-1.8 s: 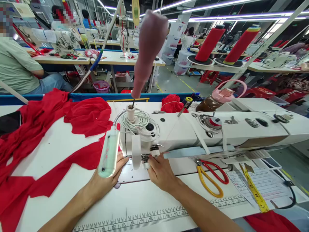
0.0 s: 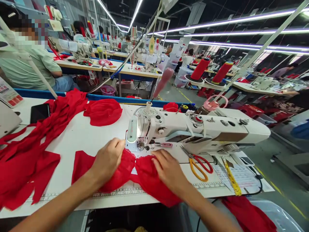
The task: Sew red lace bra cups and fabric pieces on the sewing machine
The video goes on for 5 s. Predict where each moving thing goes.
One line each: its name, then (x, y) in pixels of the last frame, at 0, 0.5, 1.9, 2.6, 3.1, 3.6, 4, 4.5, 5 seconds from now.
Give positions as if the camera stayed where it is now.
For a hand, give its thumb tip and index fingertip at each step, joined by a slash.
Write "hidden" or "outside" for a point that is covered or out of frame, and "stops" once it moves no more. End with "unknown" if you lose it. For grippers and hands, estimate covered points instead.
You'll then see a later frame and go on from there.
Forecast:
left hand: (123, 146)/(127, 149) (131, 171)/(137, 163) (130, 171)/(139, 162) (132, 171)/(131, 153) (133, 171)/(131, 151) (133, 173)/(131, 151) (133, 173)/(131, 151) (133, 175)/(131, 152) (133, 176)/(130, 152)
right hand: (155, 157)/(149, 153) (147, 164)/(139, 162) (139, 154)/(139, 156) (136, 173)/(139, 151) (137, 174)/(140, 150) unknown

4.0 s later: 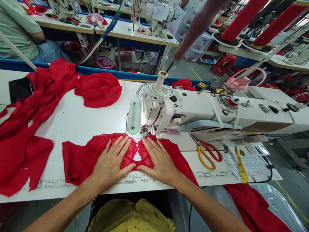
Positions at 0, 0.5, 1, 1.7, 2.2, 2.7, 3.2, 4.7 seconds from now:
red lace bra piece: (135, 160) (135, 161) (134, 161) (135, 162) (134, 167) (126, 160) (133, 167) (135, 161)
left hand: (134, 162)/(131, 140) (134, 165)/(131, 140) (134, 165)/(130, 140) (135, 165)/(131, 140) (132, 168)/(138, 152) (139, 193)/(139, 170) (129, 162)/(136, 150) (133, 164)/(134, 144)
right hand: (138, 167)/(142, 138) (137, 169)/(142, 139) (137, 169)/(142, 139) (137, 169)/(142, 139) (140, 161)/(136, 149) (131, 148)/(136, 149) (141, 159)/(136, 149) (140, 164)/(140, 143)

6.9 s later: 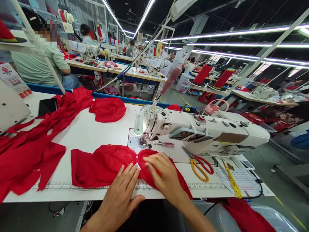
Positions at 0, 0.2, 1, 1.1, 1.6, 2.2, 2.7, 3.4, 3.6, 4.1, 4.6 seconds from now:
red lace bra piece: (130, 164) (129, 163) (131, 165) (135, 171) stops
left hand: (143, 193)/(142, 171) (147, 193)/(142, 166) (144, 186)/(142, 165) (137, 171)/(140, 161) (134, 169)/(134, 149) (132, 169)/(139, 156) (134, 169)/(135, 149) (134, 170)/(133, 148) (135, 170)/(134, 148) (134, 169)/(134, 150) (134, 169)/(138, 158)

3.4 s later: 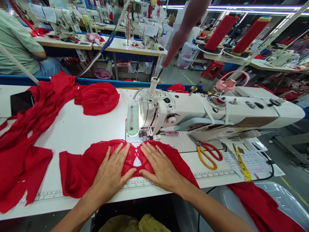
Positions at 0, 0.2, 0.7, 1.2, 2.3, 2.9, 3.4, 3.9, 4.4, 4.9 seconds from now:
left hand: (135, 168)/(131, 145) (135, 168)/(131, 145) (134, 167)/(132, 146) (134, 167)/(138, 154) (129, 174)/(141, 164) (128, 163)/(129, 147) (132, 166)/(130, 146) (132, 164)/(129, 144) (130, 172)/(129, 148) (121, 178)/(127, 149)
right hand: (140, 171)/(139, 147) (140, 171)/(139, 147) (140, 172)/(139, 148) (142, 159)/(137, 147) (138, 146)/(137, 149) (139, 168)/(139, 147) (141, 172)/(141, 146) (141, 171)/(142, 147) (141, 180)/(140, 145) (151, 185)/(141, 149)

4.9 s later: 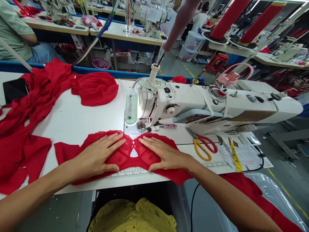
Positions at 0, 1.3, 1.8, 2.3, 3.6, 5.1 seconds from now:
red lace bra piece: (133, 158) (115, 208) (130, 168) (125, 152) (129, 152) (127, 154)
left hand: (119, 166)/(125, 140) outside (82, 145)/(88, 139) (115, 163)/(116, 145) (119, 163)/(127, 144) (113, 210)/(119, 204)
right hand: (148, 173)/(139, 140) outside/(156, 201) (175, 168)/(178, 157) (150, 154)/(142, 148) (138, 163)/(129, 146) (154, 176)/(146, 164)

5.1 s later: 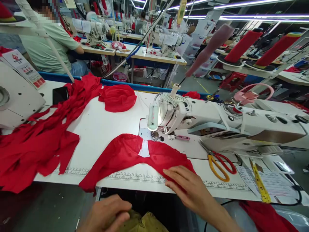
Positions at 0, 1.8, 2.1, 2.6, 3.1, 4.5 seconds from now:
red lace bra piece: (142, 157) (143, 171) (146, 159) stops
left hand: (127, 208)/(132, 204) (100, 156)/(96, 153) (113, 179)/(119, 169) (140, 159)/(143, 146) (139, 164)/(144, 147) (139, 166)/(143, 146)
right hand: (168, 182)/(160, 170) (213, 170)/(205, 166) (192, 183)/(186, 172) (150, 164)/(148, 148) (151, 171)/(147, 146) (152, 173)/(147, 147)

